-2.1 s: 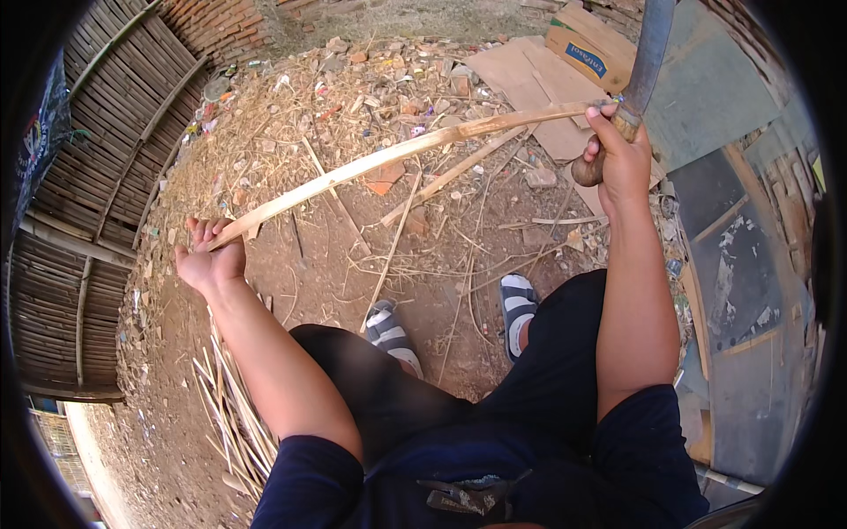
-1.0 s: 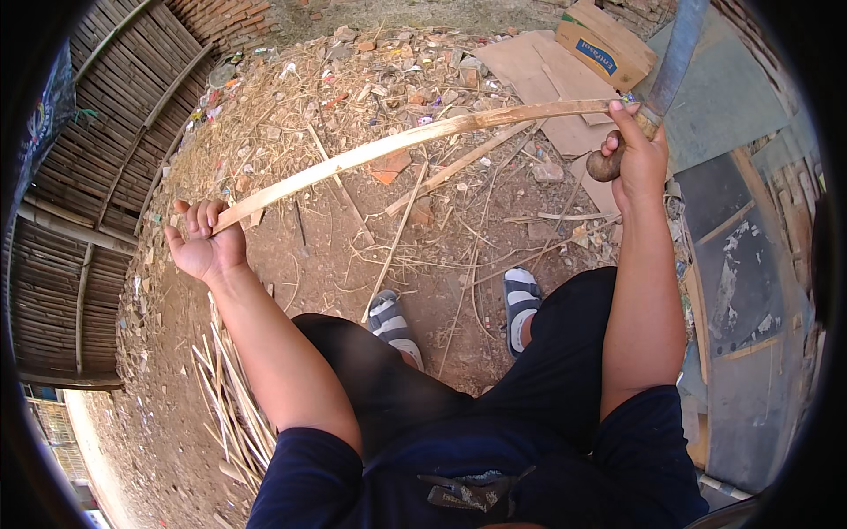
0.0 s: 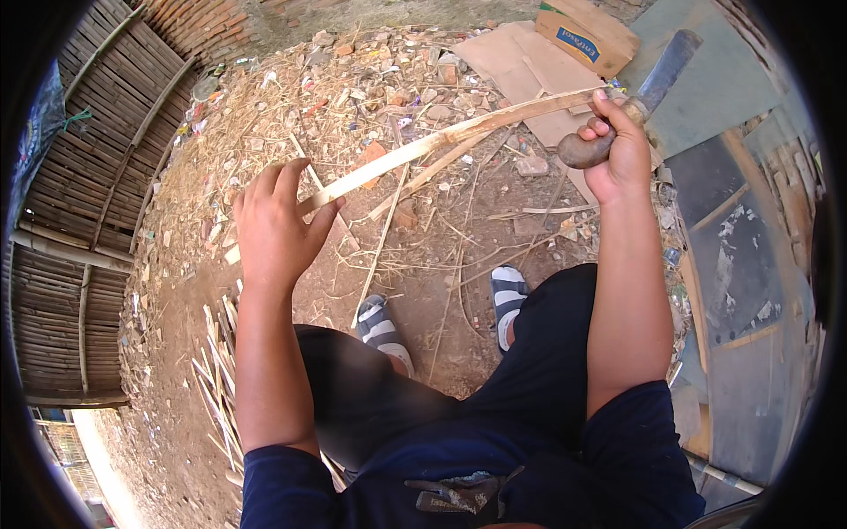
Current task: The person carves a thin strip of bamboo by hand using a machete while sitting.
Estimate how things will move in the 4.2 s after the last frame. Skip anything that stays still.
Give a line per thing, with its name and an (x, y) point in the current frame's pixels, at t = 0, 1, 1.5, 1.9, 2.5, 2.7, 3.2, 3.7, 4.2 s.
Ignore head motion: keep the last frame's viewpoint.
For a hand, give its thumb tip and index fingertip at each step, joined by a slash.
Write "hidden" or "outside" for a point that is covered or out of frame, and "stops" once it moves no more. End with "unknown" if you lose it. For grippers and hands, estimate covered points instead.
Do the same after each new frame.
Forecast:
machete with wooden handle: (650, 95) (414, 108) (407, 124) (395, 135) (411, 122) (393, 145) (411, 112) (424, 109) (420, 100)
flat pale bamboo strip: (421, 147) (389, 122) (385, 127) (388, 122) (386, 127) (385, 121) (377, 117) (385, 121) (395, 118)
left hand: (332, 204)/(302, 164) (332, 204)/(322, 200) (312, 204)/(306, 189) (314, 202)/(307, 186) (314, 202)/(308, 183) (312, 202)/(304, 184) (306, 202)/(298, 183) (311, 199)/(306, 181) (326, 203)/(321, 195)
right hand: (596, 94)/(610, 102) (498, 148)/(500, 128) (496, 159)/(495, 133) (486, 157)/(488, 141) (500, 151)/(505, 137) (490, 162)/(490, 142) (500, 146)/(506, 130) stops

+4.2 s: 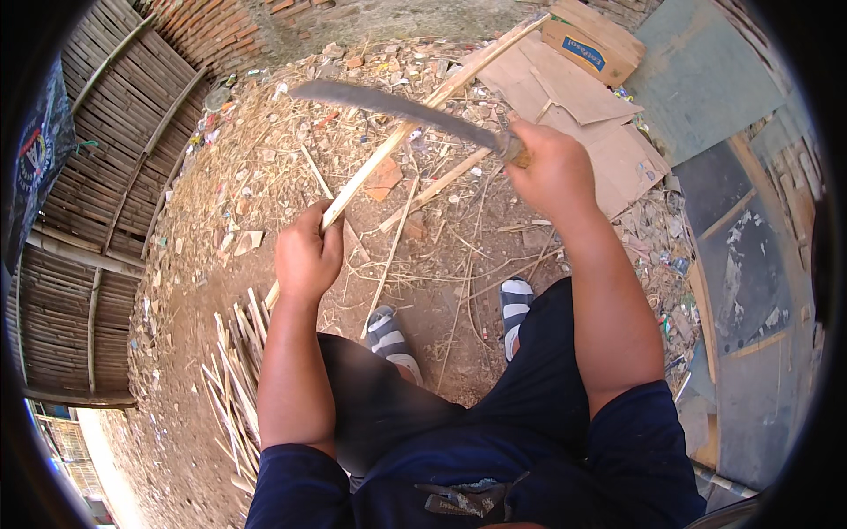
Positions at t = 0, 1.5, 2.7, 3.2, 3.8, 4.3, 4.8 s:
machete with wooden handle: (426, 115) (416, 144) (435, 116) (419, 119) (417, 133) (430, 127) (443, 104)
flat pale bamboo strip: (402, 132) (416, 156) (412, 135) (403, 131) (402, 140) (406, 140) (396, 134)
left hand: (335, 215)/(331, 207) (381, 246)/(358, 226) (365, 226)/(342, 207) (346, 211)/(322, 198) (323, 218)/(316, 189) stops
right hand: (510, 157)/(514, 139) (504, 171)/(504, 153) (504, 168)/(512, 150) (516, 160)/(516, 137) (515, 163)/(516, 145) (523, 165)/(523, 138) (520, 152)/(527, 139)

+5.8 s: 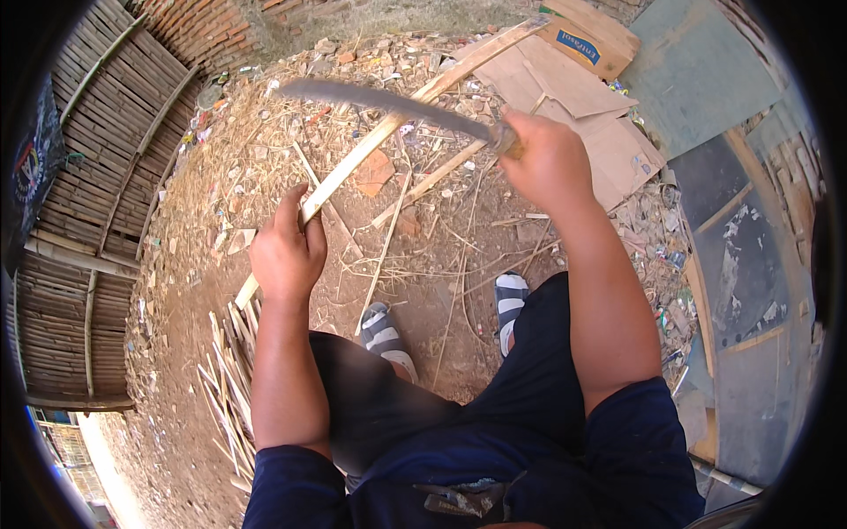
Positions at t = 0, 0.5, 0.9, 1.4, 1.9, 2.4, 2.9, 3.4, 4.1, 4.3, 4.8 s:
machete with wooden handle: (413, 110) (429, 105) (465, 88) (426, 103) (398, 150) (412, 133) (444, 98) (469, 83) (507, 66) (557, 59) (568, 72)
flat pale bamboo strip: (386, 127) (392, 139) (389, 142) (392, 136) (410, 152) (416, 156) (421, 153) (417, 147) (414, 140) (429, 159) (438, 174)
left hand: (309, 215)/(304, 189) (319, 216)/(315, 197) (312, 220)/(309, 203) (316, 216)/(312, 208) (352, 238)/(338, 238) (365, 260)/(350, 249) (369, 261)/(353, 249) (361, 243)/(339, 230) (354, 228)/(329, 204) (353, 223)/(329, 193) (372, 243)/(366, 221)
right hand: (498, 147)/(504, 129) (502, 152)/(505, 131) (512, 139)/(517, 124) (495, 149)/(507, 133) (493, 166)/(492, 140) (491, 155)/(505, 140) (512, 143)/(515, 129) (523, 136)/(527, 123) (499, 131)/(508, 133) (504, 121)/(505, 121) (515, 131)/(513, 125)

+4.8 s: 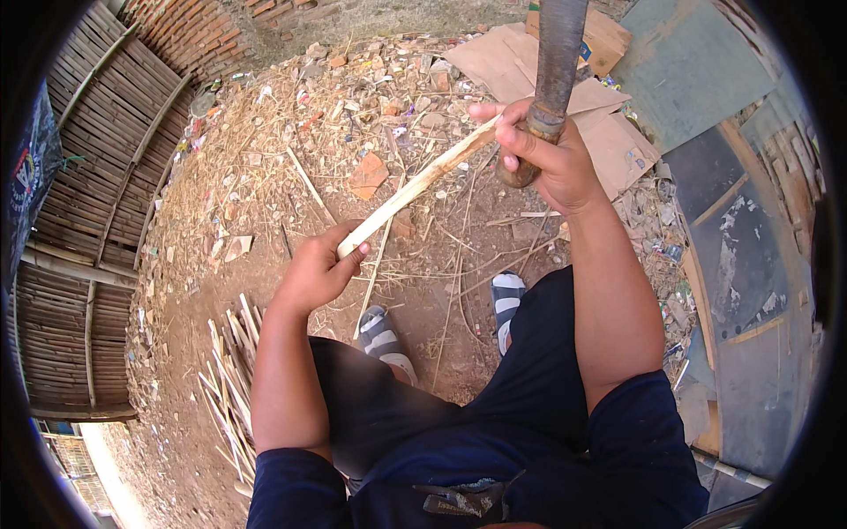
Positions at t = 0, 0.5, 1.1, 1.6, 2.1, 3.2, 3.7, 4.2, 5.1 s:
machete with wooden handle: (556, 69) (406, 131) (401, 142) (411, 126) (392, 152) (416, 111) (388, 137) (409, 131) (478, 85)
flat pale bamboo strip: (429, 176) (402, 143) (398, 147) (412, 153) (411, 150) (401, 144) (398, 142) (406, 148) (404, 148)
left hand: (365, 246)/(359, 225) (346, 224)/(330, 203) (342, 229)/(323, 203) (359, 243)/(337, 215) (362, 242)/(337, 206) (357, 248)/(329, 224) (354, 251)/(329, 227) (356, 251)/(330, 229) (355, 253)/(333, 234)
right hand: (504, 130)/(502, 124) (487, 159)/(491, 138) (490, 158)/(491, 132) (498, 160)/(494, 134) (484, 172)/(479, 147) (492, 148)/(493, 130) (475, 157)/(485, 136) (480, 162)/(480, 145) (502, 133)/(509, 120)

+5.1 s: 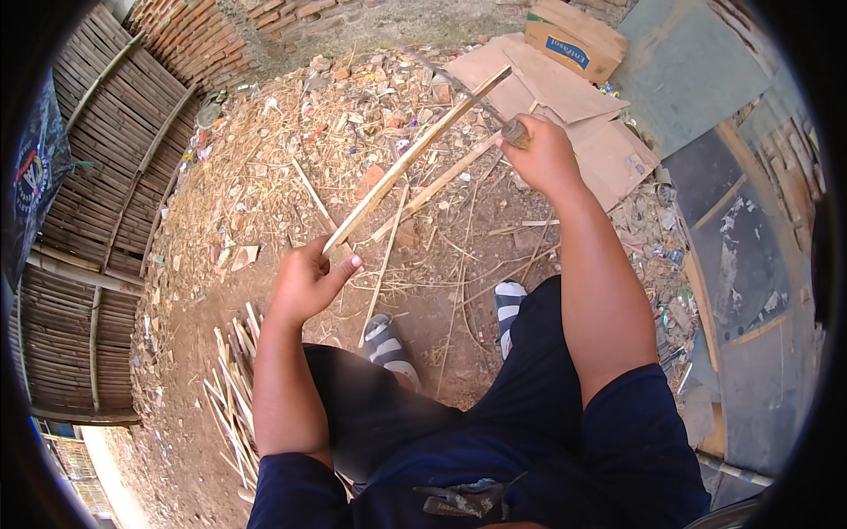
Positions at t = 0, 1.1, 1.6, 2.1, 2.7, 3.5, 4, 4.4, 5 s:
machete with wooden handle: (474, 98) (408, 140) (410, 148) (430, 125) (394, 174) (446, 105) (427, 128) (429, 122) (398, 166)
left hand: (359, 262)/(338, 245) (360, 263)/(343, 242) (363, 270)/(348, 251) (363, 269)/(343, 247) (360, 271)/(343, 252) (351, 266)/(335, 250) (355, 271)/(343, 253) (357, 283)/(349, 263) (359, 276)/(347, 251)
right hand: (498, 144)/(505, 131) (493, 164)/(490, 145) (485, 165)/(490, 152) (492, 166)/(497, 149) (477, 178)/(482, 156) (504, 150)/(511, 131) (495, 162)/(497, 144) (493, 159)/(492, 139) (478, 177)/(479, 157)

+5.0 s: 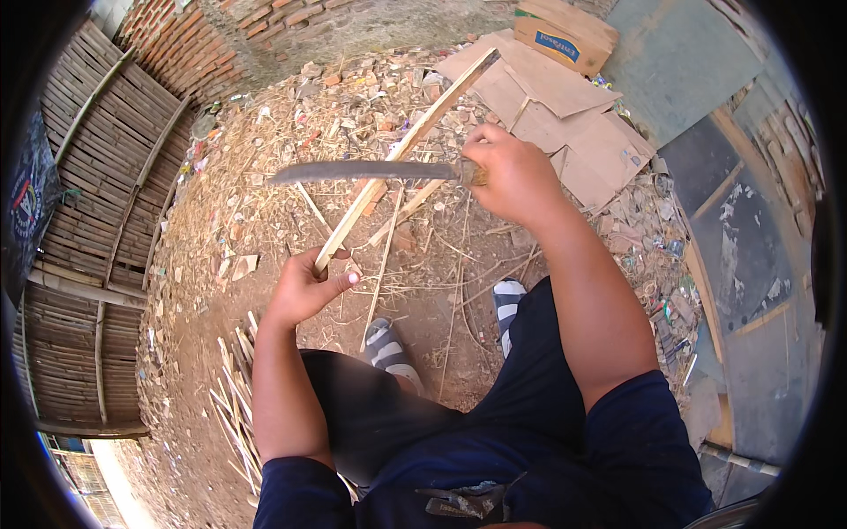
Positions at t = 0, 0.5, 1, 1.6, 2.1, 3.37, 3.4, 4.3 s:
machete with wooden handle: (392, 169) (401, 160) (430, 123) (476, 90) (507, 66) (517, 47) (515, 49) (585, 112)
flat pale bamboo strip: (392, 161) (403, 164) (398, 161) (396, 160) (260, 189) (297, 411) (297, 411) hidden
thin narrow bamboo strip: (383, 267) (383, 267) (383, 267) (383, 267) (383, 267) (383, 267) (383, 267) (370, 236)
left hand: (357, 279)/(344, 255) (362, 275)/(345, 251) (355, 273)/(337, 248) (349, 267)/(333, 246) (264, 276)/(257, 271) (317, 413)/(305, 407) (318, 405)/(308, 399) (368, 314)/(361, 304)
right hand: (473, 177)/(473, 157) (474, 169)/(479, 150) (487, 157)/(494, 137) (513, 141)/(522, 122) (524, 128)/(536, 126) (487, 98)/(499, 102) (488, 102)/(499, 106) (571, 154)/(580, 160)

